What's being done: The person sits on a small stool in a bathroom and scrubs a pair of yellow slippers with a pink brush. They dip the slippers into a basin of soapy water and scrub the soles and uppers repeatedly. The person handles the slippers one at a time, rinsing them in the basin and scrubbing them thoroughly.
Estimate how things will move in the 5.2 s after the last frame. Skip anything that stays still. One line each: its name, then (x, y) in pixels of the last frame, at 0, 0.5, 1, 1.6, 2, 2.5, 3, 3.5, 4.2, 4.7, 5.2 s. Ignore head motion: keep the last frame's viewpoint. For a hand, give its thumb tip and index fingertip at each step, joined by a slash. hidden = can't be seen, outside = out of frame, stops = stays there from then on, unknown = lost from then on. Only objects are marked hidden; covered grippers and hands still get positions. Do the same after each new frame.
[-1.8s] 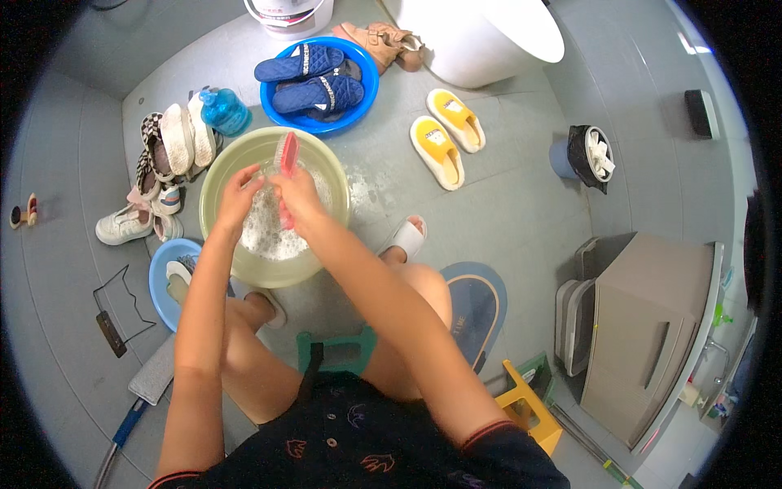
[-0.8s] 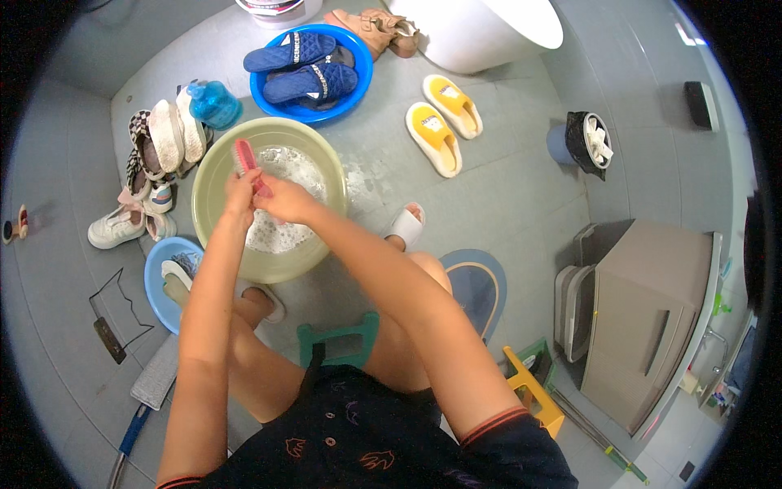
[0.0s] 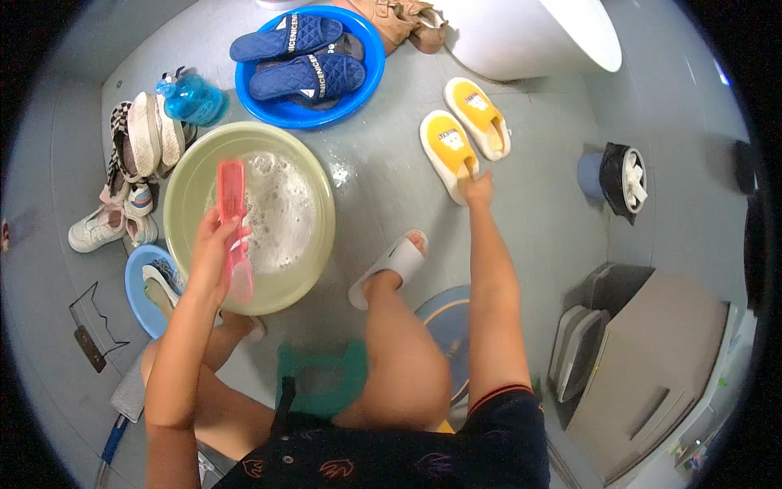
pink scrub brush: (235, 229) (228, 251) (218, 250) (132, 246) (122, 250) (123, 252) (132, 253) (122, 249) (126, 249) (127, 244) (126, 250)
yellow slipper with white sole: (448, 154) (429, 136) (381, 162) (191, 265) (222, 239) (176, 246) (195, 229) (217, 216) (215, 224) (171, 241) (171, 241)
yellow slipper with white sole: (478, 117) (464, 110) (400, 152) (168, 267) (214, 224) (167, 242) (193, 219) (223, 202) (153, 213) (156, 223) (200, 212)
left hand: (236, 219)/(235, 205) (230, 240)/(230, 227) (218, 238)/(219, 220) (119, 236)/(125, 221) (107, 240)/(113, 225) (108, 240)/(115, 226) (120, 240)/(127, 226) (112, 238)/(122, 219) (117, 240)/(125, 222) (117, 230)/(124, 214) (118, 241)/(124, 224)
right hand: (469, 178)/(489, 172) (455, 144)/(486, 132) (430, 157)/(436, 159) (274, 217)/(284, 211) (279, 231)/(294, 214) (242, 228)/(266, 184) (235, 219)/(244, 183) (261, 214)/(271, 188) (242, 221)/(233, 201) (258, 193)/(253, 166) (275, 210)/(270, 184)

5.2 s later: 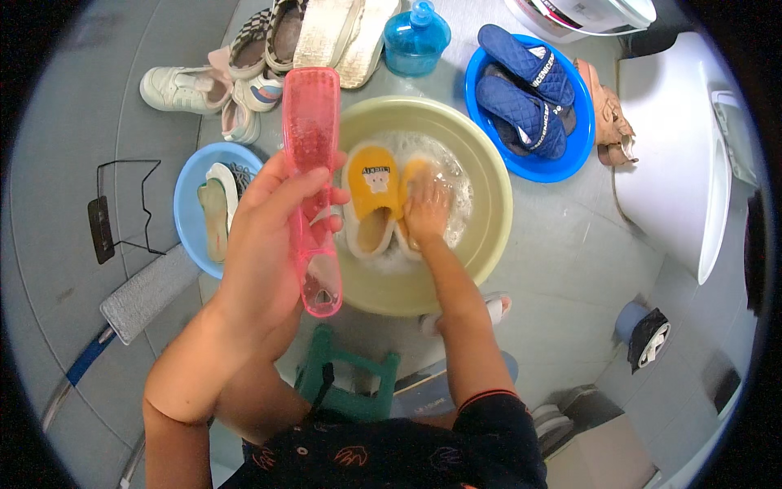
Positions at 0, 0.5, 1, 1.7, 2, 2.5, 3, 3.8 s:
pink scrub brush: (314, 191) (316, 187) (333, 188) (352, 182) (347, 179) (338, 183) (334, 176) (317, 178)
yellow slipper with white sole: (420, 202) (428, 199) (424, 196) (433, 206) (419, 210) (425, 180) (429, 206) (408, 185)
left hand: (316, 172)/(325, 145) (320, 167)/(327, 145) (341, 166)/(347, 146) (354, 156)/(359, 133) (348, 153)/(355, 133) (341, 166)/(349, 139) (338, 154)/(342, 133) (318, 155)/(323, 132)
right hand: (410, 201)/(420, 174) (396, 198)/(404, 168) (406, 231)/(414, 190) (450, 227)/(450, 231) (413, 211)/(460, 195) (414, 211)/(435, 179) (426, 213)/(456, 171) (413, 195)/(426, 171)

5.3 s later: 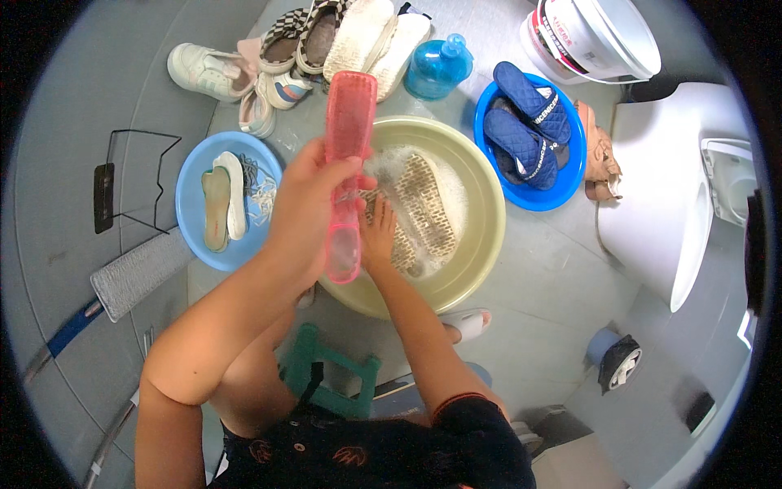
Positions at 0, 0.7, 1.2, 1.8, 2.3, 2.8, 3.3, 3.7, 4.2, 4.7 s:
pink scrub brush: (347, 176) (386, 191) (387, 188) (375, 184) (383, 184) (408, 183) (464, 159) (462, 106) (450, 98) (489, 161)
yellow slipper with white sole: (389, 232) (397, 228) hidden hidden hidden (374, 214) stops
left hand: (357, 159)/(359, 138) (397, 172)/(397, 152) (396, 171)/(396, 149) (385, 165)/(386, 146) (389, 168)/(389, 148) (418, 182)/(414, 153) (436, 102)/(432, 86) (477, 30)/(459, 37) (468, 32)/(455, 41) (455, 62)/(428, 33)
right hand: (354, 227)/(361, 196) (372, 248)/(384, 208) (360, 246)/(367, 214) (395, 225)/(412, 193) (396, 249)/(428, 208) (440, 203)/(453, 185) (498, 134)/(459, 136) (488, 89)/(463, 86) (478, 79)/(446, 75) (511, 147)/(479, 142)

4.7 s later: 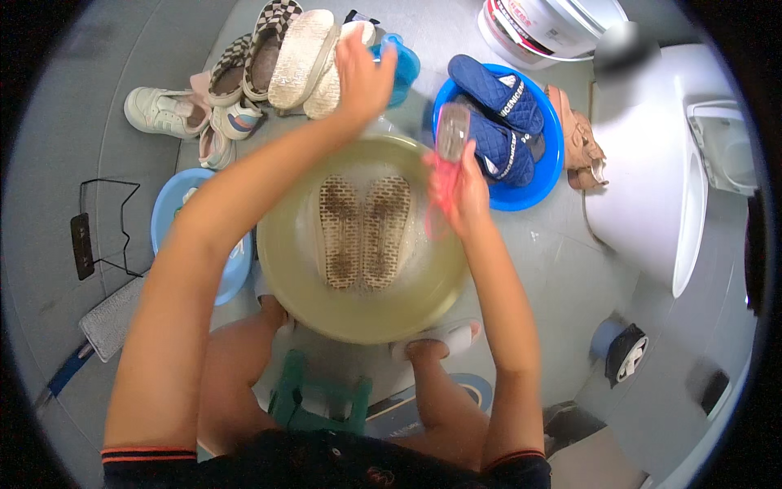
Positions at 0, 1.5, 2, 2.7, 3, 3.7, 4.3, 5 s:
pink scrub brush: (446, 165) (457, 226) (445, 396) (374, 335) (385, 286) (358, 294) (372, 363) (388, 430)
yellow slipper with white sole: (386, 231) (366, 255) (393, 237) (372, 232) (379, 255) (372, 242) (392, 319) (386, 251)
left hand: (395, 63)/(364, 37) (328, 256)/(377, 238) (328, 250)/(419, 229) (305, 204)/(403, 203) (322, 216)/(412, 223) (318, 209)/(394, 211) (339, 218)/(431, 228) (366, 198)/(416, 208)
right hand: (469, 145)/(433, 145) (467, 230)/(452, 192) (425, 428)/(471, 371) (368, 360)/(370, 287) (373, 323)/(385, 250) (356, 333)/(363, 272) (399, 326)/(412, 282) (395, 390)/(367, 398)

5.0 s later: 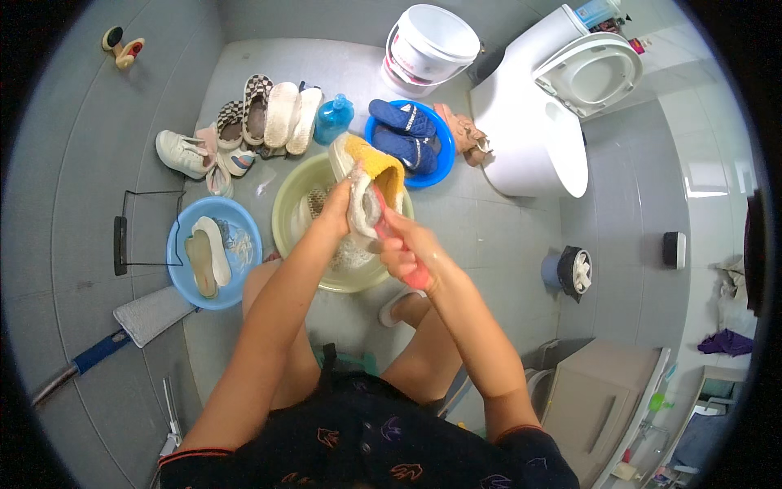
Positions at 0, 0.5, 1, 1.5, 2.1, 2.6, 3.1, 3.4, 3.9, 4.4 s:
pink scrub brush: (398, 242) (403, 221) (400, 213) (415, 198) (390, 242) (386, 206) (380, 196) (376, 190) (394, 195) (410, 198)
yellow slipper with white sole: (368, 183) (368, 184) (363, 186) (374, 183) (363, 177) (378, 187) (379, 185) (363, 182) (352, 171) (349, 167)
left hand: (354, 161)/(375, 167) (364, 165)/(371, 162) (349, 155)/(368, 158) (362, 156)/(376, 157) (351, 149)/(368, 148) (356, 157)/(383, 161) (358, 154)/(385, 162) (340, 148)/(369, 153) (347, 160)/(360, 161) (337, 154)/(351, 152)
right hand: (393, 208)/(383, 219) (400, 185)/(387, 181) (416, 226)/(400, 211) (424, 217)/(408, 189) (393, 263)/(389, 235) (384, 208)/(384, 194) (364, 164)/(369, 143) (380, 204)/(378, 183) (394, 217)/(399, 188) (405, 216)/(410, 189)

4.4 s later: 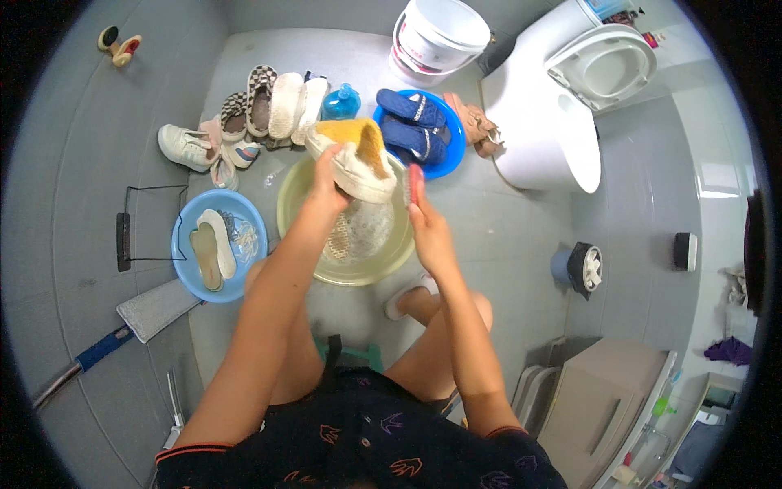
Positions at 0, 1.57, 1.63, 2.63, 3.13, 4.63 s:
pink scrub brush: (414, 192) (398, 99) (406, 100) (430, 144) (395, 158) (414, 133)
yellow slipper with white sole: (352, 159) (386, 177) (390, 178) (394, 186) (374, 168) (386, 178)
left hand: (339, 146)/(354, 144) (364, 145)/(389, 141) (368, 144)/(389, 140) (381, 159)/(386, 143) (382, 182)/(366, 123) (382, 190)/(384, 133)
right hand: (408, 210)/(414, 183) (400, 118)/(395, 92) (409, 113)/(405, 89) (419, 136)/(420, 125) (397, 194)/(402, 146) (417, 152)/(419, 122)

